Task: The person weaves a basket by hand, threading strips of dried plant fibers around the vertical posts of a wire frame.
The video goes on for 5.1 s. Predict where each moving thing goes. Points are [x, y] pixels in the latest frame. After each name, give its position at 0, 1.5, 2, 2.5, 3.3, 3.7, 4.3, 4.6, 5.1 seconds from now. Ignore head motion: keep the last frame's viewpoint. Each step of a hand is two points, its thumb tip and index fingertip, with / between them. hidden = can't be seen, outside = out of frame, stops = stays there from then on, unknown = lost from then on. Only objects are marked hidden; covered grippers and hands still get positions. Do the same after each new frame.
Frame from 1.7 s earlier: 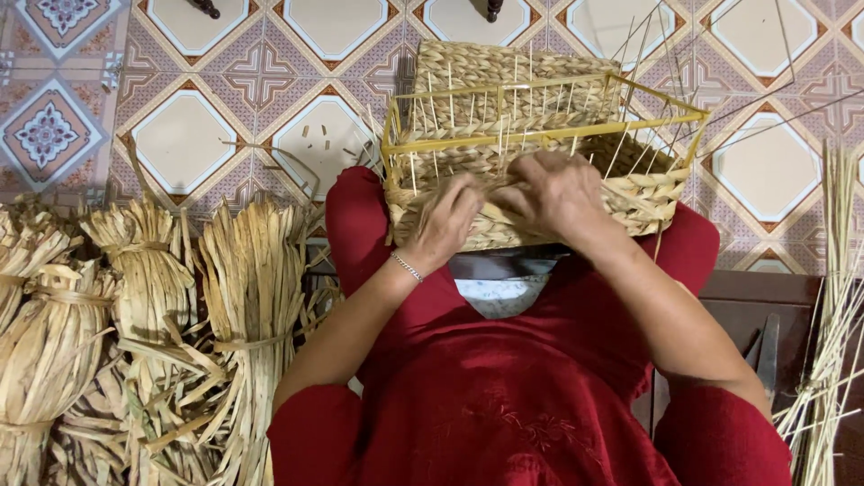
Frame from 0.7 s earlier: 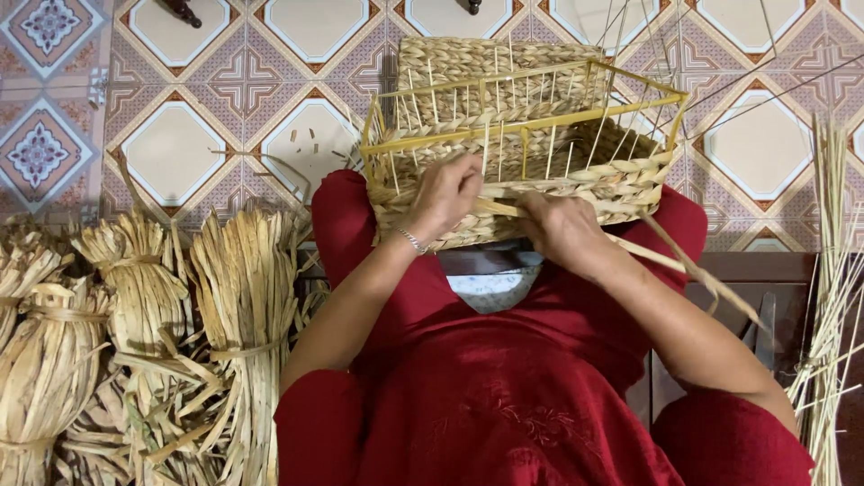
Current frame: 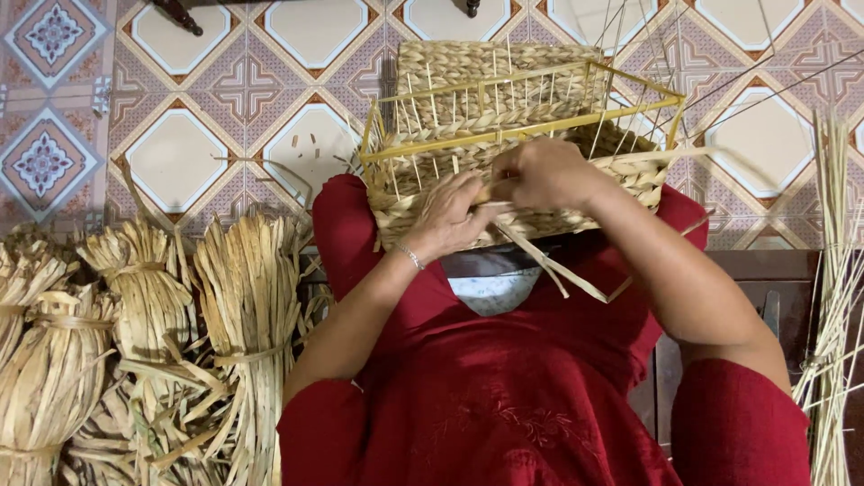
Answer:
woven basket with yellow wire frame: [518, 159] [514, 159] [512, 159] [513, 158] [506, 166] [503, 163] stops
pale dried fiber strip: [594, 162] [631, 209] [585, 170] [635, 205] [534, 158] [515, 93] [467, 152] [512, 143] [535, 155]
left hand: [495, 210]/[481, 199] [480, 205]/[494, 182] [491, 195]/[488, 187] [485, 171]/[483, 157] [493, 182]/[498, 155] [496, 180]/[493, 159] [516, 200]/[509, 175] [396, 211]/[392, 204] [357, 180]/[357, 187]
right hand: [495, 191]/[503, 191] [531, 193]/[527, 185] [520, 178]/[531, 168] [533, 186]/[544, 181] [547, 150]/[557, 145] [514, 163]/[510, 149] [539, 152]/[533, 143] [541, 155]/[541, 149] [561, 166]/[562, 159]

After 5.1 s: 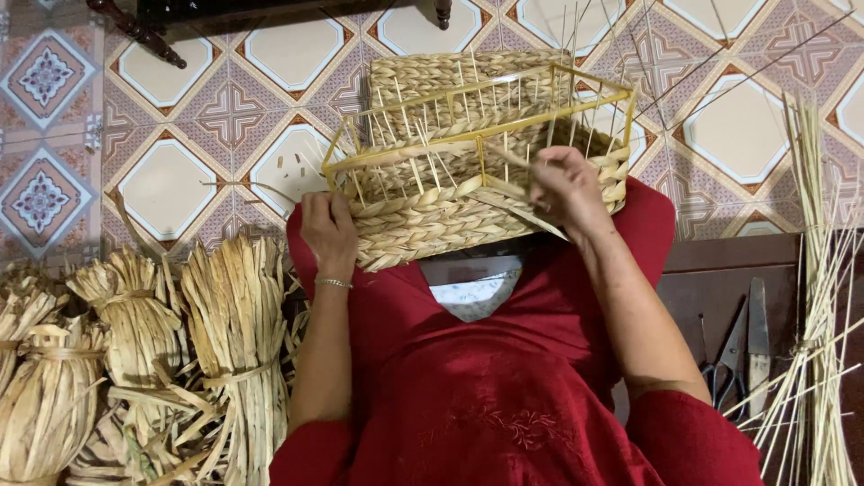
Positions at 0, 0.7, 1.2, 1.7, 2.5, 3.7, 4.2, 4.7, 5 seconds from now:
woven basket with yellow wire frame: [478, 166] [465, 174] [464, 173] [469, 170] [471, 171] [453, 179] [459, 171] [459, 168] [466, 181]
pale dried fiber strip: [510, 158] [477, 174] [668, 212] [671, 261] [632, 269] [502, 204] [508, 206] [511, 205] [516, 220]
long tan dried fiber strip: hidden hidden hidden hidden hidden hidden [185, 296] [183, 283] [210, 216]
left hand: [338, 194]/[339, 201] [320, 177]/[320, 186] [391, 178]/[388, 174] [493, 175]/[486, 177] [497, 194]/[493, 184] [231, 280]/[234, 276] [206, 322]/[205, 318] [188, 303]/[184, 296] [208, 244]/[212, 234]
right hand: [536, 167]/[537, 160] [544, 194]/[531, 200] [629, 224]/[606, 228] [531, 221]/[518, 194] [517, 182]/[525, 184] [528, 204]/[543, 204] [526, 200]/[545, 206] [522, 195]/[543, 198] [525, 205]/[546, 207]

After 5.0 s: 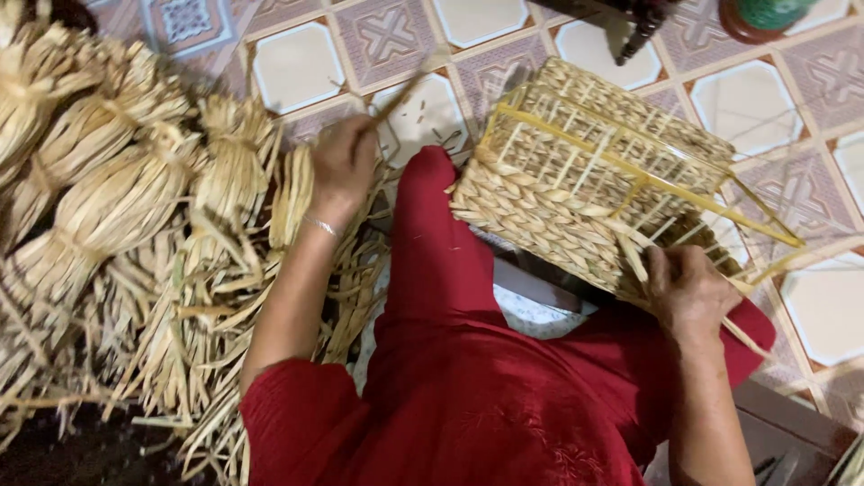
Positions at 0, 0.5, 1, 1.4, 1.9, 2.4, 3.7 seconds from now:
woven basket with yellow wire frame: [607, 200] [611, 200] [627, 199] [642, 197] [657, 191] [639, 190] [649, 190]
pale dried fiber strip: [635, 257] [662, 292] [690, 330] [671, 331] [641, 257] [697, 342] [692, 238]
long tan dried fiber strip: [385, 111] [598, 249] [836, 446] [776, 332] [773, 334] [796, 331] [698, 320]
left hand: [370, 133]/[374, 127] [544, 252]/[543, 253] [569, 245]/[553, 227] [628, 227]/[625, 221] [631, 232]/[635, 227] [633, 210]/[671, 192] [666, 247]/[656, 234]
right hand: [652, 248]/[671, 259] [665, 245]/[651, 241] outside [692, 249]/[701, 249] [652, 230]/[663, 233] [795, 373]/[807, 347] [707, 243]/[708, 244]

